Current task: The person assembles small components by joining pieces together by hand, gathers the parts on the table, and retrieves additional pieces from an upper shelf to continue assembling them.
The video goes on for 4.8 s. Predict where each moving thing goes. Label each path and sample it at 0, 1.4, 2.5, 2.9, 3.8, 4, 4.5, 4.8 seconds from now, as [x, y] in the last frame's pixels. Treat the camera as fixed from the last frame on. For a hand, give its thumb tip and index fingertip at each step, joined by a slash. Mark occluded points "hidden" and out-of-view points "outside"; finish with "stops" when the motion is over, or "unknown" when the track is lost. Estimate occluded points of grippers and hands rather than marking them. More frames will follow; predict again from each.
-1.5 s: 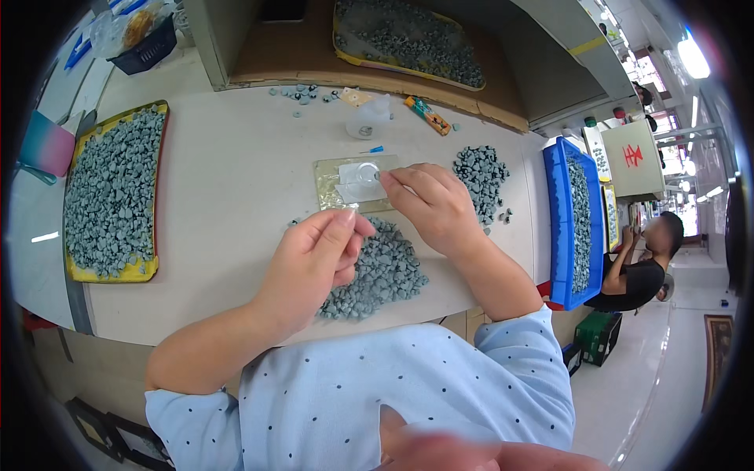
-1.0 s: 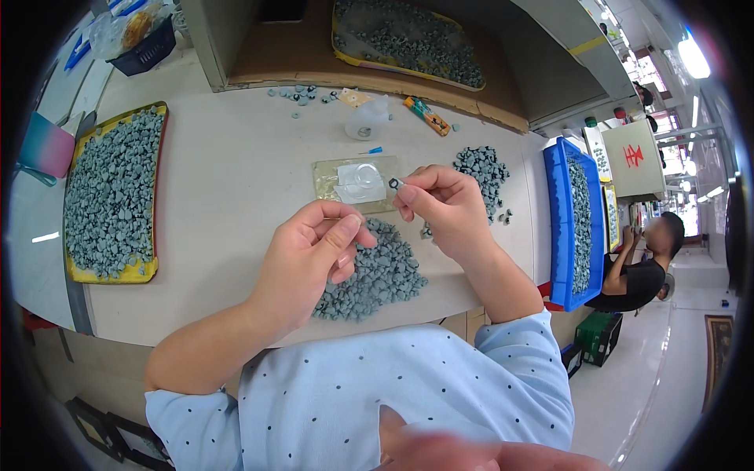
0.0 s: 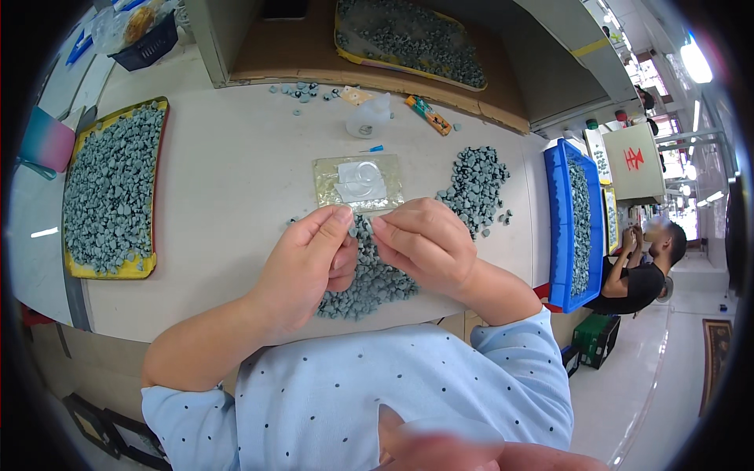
small grey-green and black button: hidden hidden [402, 163] [404, 169] [377, 229] [377, 234] [386, 172] [380, 171]
left hand: [345, 209]/[348, 235] [354, 214]/[355, 246] [375, 229]/[385, 238] [349, 203]/[363, 210] [371, 230]/[373, 232] [373, 238]/[372, 239] [360, 219]/[364, 213] [357, 219]/[358, 213]
right hand: [379, 235]/[379, 226] [395, 217]/[392, 200] [425, 209]/[418, 197] [418, 174]/[409, 158] [388, 238]/[384, 223] [389, 237]/[383, 225] [402, 193]/[396, 176] [401, 193]/[392, 175]

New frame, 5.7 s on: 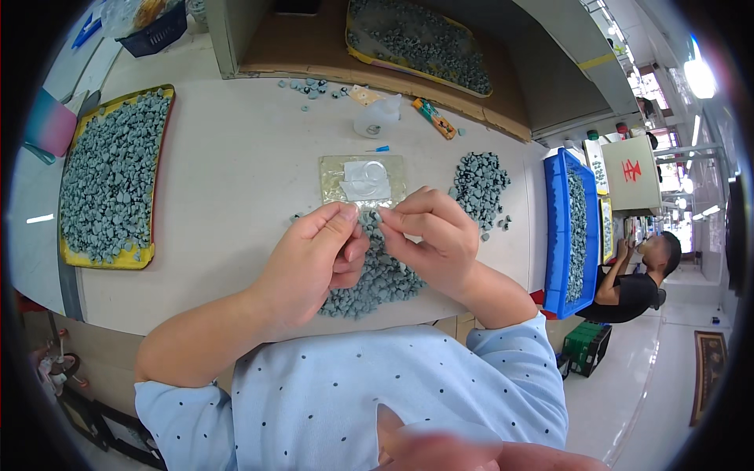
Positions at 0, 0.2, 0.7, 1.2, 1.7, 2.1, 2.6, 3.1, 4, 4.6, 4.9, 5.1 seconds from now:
small grey-green and black button: hidden hidden hidden hidden hidden [430, 201] [381, 220] [390, 173] [385, 191] [364, 214] hidden hidden
left hand: [352, 205]/[354, 234] [352, 209]/[353, 238] [355, 210]/[350, 248] [348, 213]/[349, 251] [369, 226]/[369, 247] [356, 210]/[370, 207] [372, 221]/[382, 227] [357, 216]/[373, 213] [343, 199]/[349, 215] [352, 203]/[339, 236] [352, 210]/[343, 243] [349, 210]/[345, 240]
right hand: [384, 224]/[387, 216] [383, 229]/[382, 221] [378, 237]/[379, 228] [367, 244]/[370, 240] [445, 210]/[438, 199] [434, 215]/[426, 200] [393, 234]/[393, 223] [403, 189]/[402, 179] [389, 204]/[395, 196] [375, 231]/[376, 222] [366, 234]/[371, 231] [366, 236]/[367, 232]

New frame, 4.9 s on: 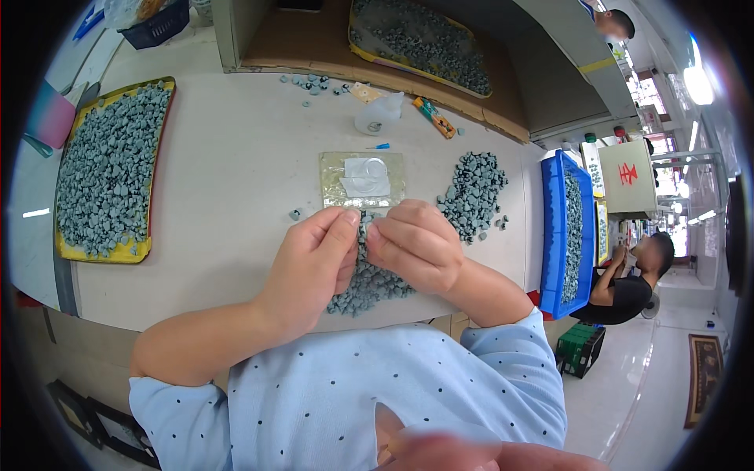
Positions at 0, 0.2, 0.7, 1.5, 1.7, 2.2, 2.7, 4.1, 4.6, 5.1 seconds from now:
small grey-green and black button: hidden hidden hidden hidden [383, 223] [392, 173] [391, 169] [386, 216] [372, 216] hidden
left hand: [355, 214]/[346, 246] [353, 213]/[349, 244] [339, 211]/[346, 222] [371, 218]/[383, 227] [376, 225]/[380, 225] [357, 211]/[372, 208] [344, 203]/[359, 208] [366, 207]/[370, 233] [357, 209]/[357, 232] [383, 229]/[369, 247]
right hand: [369, 238]/[374, 235] [369, 240]/[370, 235] [435, 205]/[430, 193] [393, 234]/[386, 220] [393, 235]/[390, 226] [401, 186]/[403, 180] [398, 184]/[399, 175] [396, 231]/[399, 222] [374, 230]/[381, 232] [464, 182]/[460, 171]

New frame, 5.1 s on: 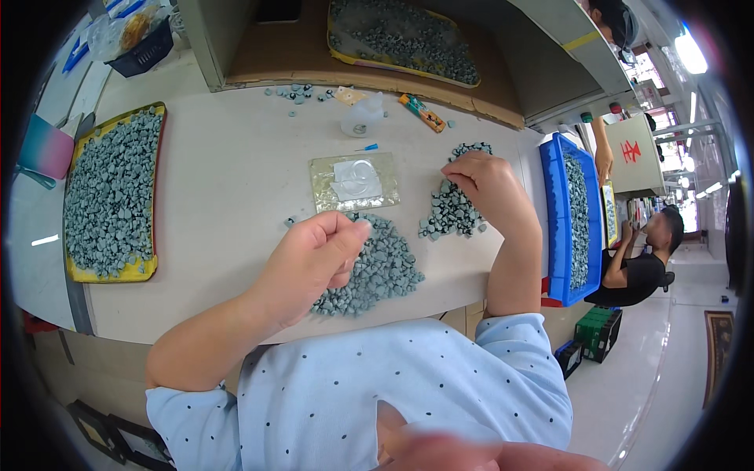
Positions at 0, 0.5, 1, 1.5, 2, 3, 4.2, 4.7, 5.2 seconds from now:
small grey-green and black button: hidden hidden [535, 278] hidden hidden [405, 189] [391, 237] hidden hidden
left hand: [365, 232]/[354, 250] [457, 239]/[458, 233] [529, 276]/[513, 267] [519, 256]/[505, 260] [436, 251]/[421, 252] [375, 223]/[375, 216] [380, 230]/[384, 255] [415, 257]/[406, 275] [389, 223]/[393, 207]
right hand: [452, 176]/[447, 165] [502, 201]/[500, 196] [553, 289]/[550, 278] [545, 284]/[551, 265] [450, 261]/[448, 248] [424, 212]/[414, 190] [398, 245]/[399, 239] [475, 197]/[471, 187] [457, 213]/[452, 203]

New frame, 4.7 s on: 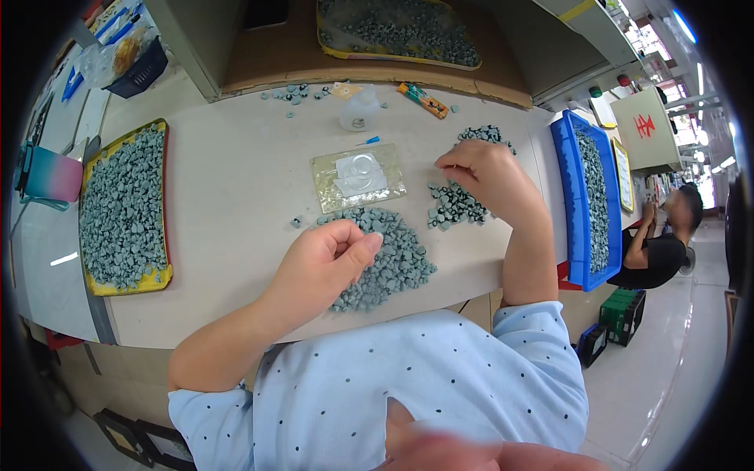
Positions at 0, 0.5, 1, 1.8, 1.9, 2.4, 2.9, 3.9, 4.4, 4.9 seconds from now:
small grey-green and black button: hidden [421, 182] [366, 220] [362, 171] [360, 171] [362, 176] [362, 189] [344, 212] [340, 219] hidden
small grey-green cap: hidden hidden hidden hidden hidden [316, 207] [335, 211] hidden hidden hidden
left hand: [373, 240]/[366, 258] [343, 206]/[350, 188] [358, 217]/[370, 238] [337, 224]/[344, 216] [338, 225]/[343, 217] [321, 213]/[337, 195] [328, 216]/[332, 202] [323, 214]/[337, 223] [317, 222]/[322, 234] [346, 241]/[346, 238]
right hand: [446, 171]/[442, 160] [429, 189]/[424, 179] [380, 232]/[377, 217] [389, 196]/[369, 170] [386, 196]/[366, 171] [373, 185]/[366, 179] [372, 200]/[370, 189] [359, 230]/[354, 215] [348, 228]/[346, 222] [440, 173]/[431, 157]

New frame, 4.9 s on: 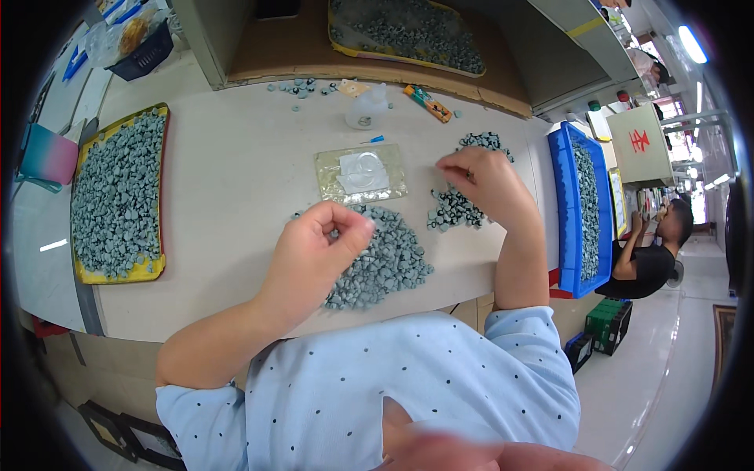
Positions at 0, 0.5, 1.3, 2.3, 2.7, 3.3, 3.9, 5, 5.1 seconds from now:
small grey-green and black button: hidden [410, 198] [361, 215] [367, 168] [363, 185] [351, 211] [346, 226] hidden hidden
small grey-green cap: hidden hidden hidden [354, 217] [328, 216] hidden hidden hidden hidden
left hand: [365, 233]/[364, 230] [360, 212]/[369, 213] [350, 207]/[363, 234] [341, 216]/[348, 205] [319, 199]/[325, 225] [330, 200]/[333, 232] [333, 216]/[339, 244] [318, 188]/[319, 163] [299, 177]/[310, 168]
right hand: [453, 173]/[445, 158] [421, 205]/[418, 193] [391, 244]/[372, 219] [391, 188]/[378, 170] [370, 194]/[369, 188] [362, 222]/[361, 216] [349, 236]/[353, 235] [421, 201]/[414, 189] [414, 198]/[411, 185]

